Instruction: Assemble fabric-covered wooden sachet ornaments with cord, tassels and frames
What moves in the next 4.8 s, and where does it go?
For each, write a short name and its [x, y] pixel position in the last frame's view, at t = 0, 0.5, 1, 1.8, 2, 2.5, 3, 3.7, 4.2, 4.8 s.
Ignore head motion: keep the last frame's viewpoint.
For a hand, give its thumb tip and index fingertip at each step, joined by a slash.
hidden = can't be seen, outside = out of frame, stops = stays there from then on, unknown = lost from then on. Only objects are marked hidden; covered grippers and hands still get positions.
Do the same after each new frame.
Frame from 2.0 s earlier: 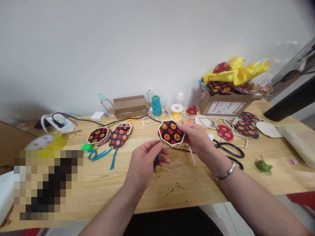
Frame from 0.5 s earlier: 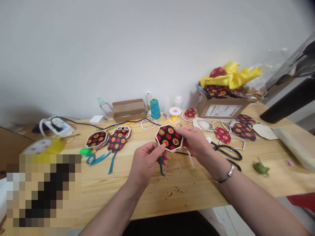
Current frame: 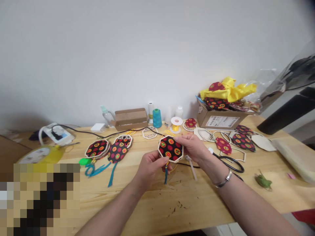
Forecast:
octagonal black floral sachet ornament with teal tassel: [171, 149] [172, 156] [173, 164] [174, 165] [174, 165] [174, 166] [174, 162] [174, 159] stops
left hand: [169, 158]/[170, 161] [173, 167]/[174, 170] [180, 180]/[181, 178] [178, 182]/[179, 178] [179, 182]/[180, 177] [179, 183]/[180, 178] [179, 180]/[180, 177] [179, 177]/[179, 173] [164, 157]/[173, 162] [171, 160]/[173, 155]
right hand: [173, 138]/[176, 145] [173, 142]/[174, 150] [172, 147]/[174, 155] [172, 149]/[175, 156] [172, 149]/[176, 157] [172, 150]/[176, 157] [174, 148]/[177, 155] [174, 145]/[178, 152] stops

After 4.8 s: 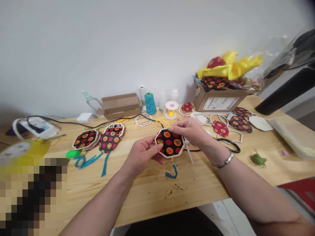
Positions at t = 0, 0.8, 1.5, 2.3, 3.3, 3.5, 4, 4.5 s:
octagonal black floral sachet ornament with teal tassel: [169, 143] [157, 134] [159, 135] [160, 135] [156, 145] [156, 145] [160, 133] [160, 128]
left hand: [165, 145]/[167, 140] [156, 137]/[156, 135] [157, 138]/[158, 135] [156, 137]/[158, 135] [150, 132]/[153, 134] [150, 133]/[151, 135] [148, 131]/[153, 133] [156, 137]/[156, 137]
right hand: [168, 129]/[173, 136] [163, 132]/[167, 139] [166, 134]/[171, 139] [165, 133]/[170, 139] [163, 142]/[171, 146] [162, 143]/[170, 147] [165, 132]/[171, 138] [165, 128]/[170, 135]

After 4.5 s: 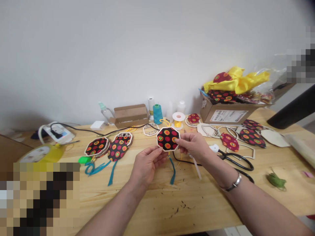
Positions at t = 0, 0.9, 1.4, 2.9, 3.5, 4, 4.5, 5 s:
octagonal black floral sachet ornament with teal tassel: [168, 139] [170, 136] [174, 129] [162, 143] [159, 145] [157, 147] [154, 149] [161, 156]
black floral fabric piece: [118, 150] [118, 150] [119, 145] [168, 170] stops
left hand: [164, 148]/[163, 148] [161, 149]/[160, 144] [129, 159]/[122, 153] [159, 151]/[157, 150] [155, 152]/[153, 152] [153, 153]/[152, 153] [149, 155]/[148, 154] [156, 160]/[154, 158]
right hand: [173, 140]/[178, 146] [175, 137]/[179, 144] [180, 131]/[183, 139] [168, 144]/[174, 153] [165, 148]/[168, 155] [164, 150]/[165, 158] [166, 145]/[163, 149] [169, 147]/[166, 145]

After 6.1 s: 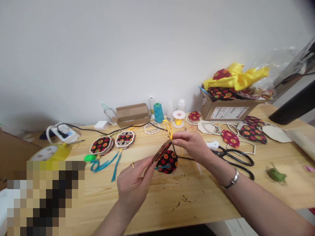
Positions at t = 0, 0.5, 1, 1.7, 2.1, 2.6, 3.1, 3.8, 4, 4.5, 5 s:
octagonal black floral sachet ornament with teal tassel: [162, 151] [163, 151] [163, 151] [163, 151] [164, 155] [166, 155] [169, 149] [169, 149] [168, 149] [166, 148] [163, 149]
left hand: [154, 163]/[156, 158] [153, 167]/[160, 160] [154, 167]/[162, 159] [155, 166]/[160, 160] [157, 162]/[156, 157] [158, 162]/[158, 158] [165, 154]/[165, 152] [163, 153]/[164, 152] [162, 153]/[162, 152] [161, 151]/[161, 151] [159, 153]/[161, 151]
right hand: [170, 142]/[169, 138] [171, 141]/[173, 145] [171, 141]/[172, 144] [170, 142]/[173, 139] [172, 146]/[172, 145] [172, 146]/[174, 148] [176, 140]/[177, 142] [175, 140]/[176, 142] [174, 140]/[175, 142] [173, 139]/[171, 139] [174, 137]/[170, 137]

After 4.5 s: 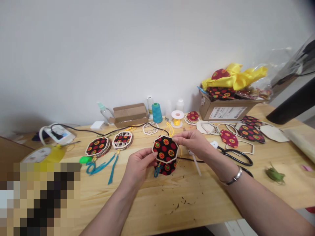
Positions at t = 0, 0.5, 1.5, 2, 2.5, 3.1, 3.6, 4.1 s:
octagonal black floral sachet ornament with teal tassel: [165, 149] [162, 150] [168, 180] [165, 159] [168, 159] [170, 159] [170, 159] [163, 150]
left hand: [159, 153]/[159, 152] [157, 154]/[159, 152] [168, 170]/[172, 176] [159, 150]/[169, 150] [161, 157]/[162, 148] [164, 159]/[165, 153] [164, 161]/[165, 152] [158, 153]/[158, 146]
right hand: [172, 140]/[169, 140] [172, 138]/[169, 137] [176, 161]/[173, 158] [172, 147]/[171, 149] [171, 147]/[173, 150] [172, 148]/[174, 151] [171, 146]/[173, 149] [167, 154]/[172, 153]

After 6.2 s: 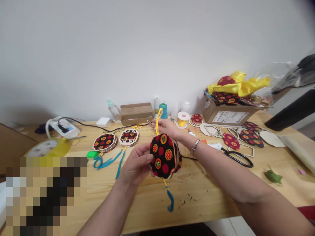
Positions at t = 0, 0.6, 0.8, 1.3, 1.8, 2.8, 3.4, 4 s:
octagonal black floral sachet ornament with teal tassel: [163, 156] [153, 141] [153, 141] [171, 148] [171, 148] [173, 150] [174, 152] [175, 155]
black floral fabric piece: [178, 162] [178, 162] [173, 153] [174, 135] stops
wooden lattice frame: [153, 124] [186, 205] [174, 172] [198, 117] [177, 144] [175, 148] [176, 150] [178, 153]
left hand: [154, 157]/[158, 145] [150, 147]/[150, 141] [150, 147]/[150, 140] [166, 151]/[166, 144] [169, 149]/[168, 145] [171, 151]/[169, 145] [171, 153]/[171, 146] [173, 155]/[172, 148]
right hand: [154, 126]/[149, 125] [196, 200]/[183, 211] [181, 175]/[174, 177] [202, 113]/[192, 116] [180, 157]/[168, 152] [186, 142]/[182, 132] [179, 144]/[177, 140] [180, 149]/[177, 143]

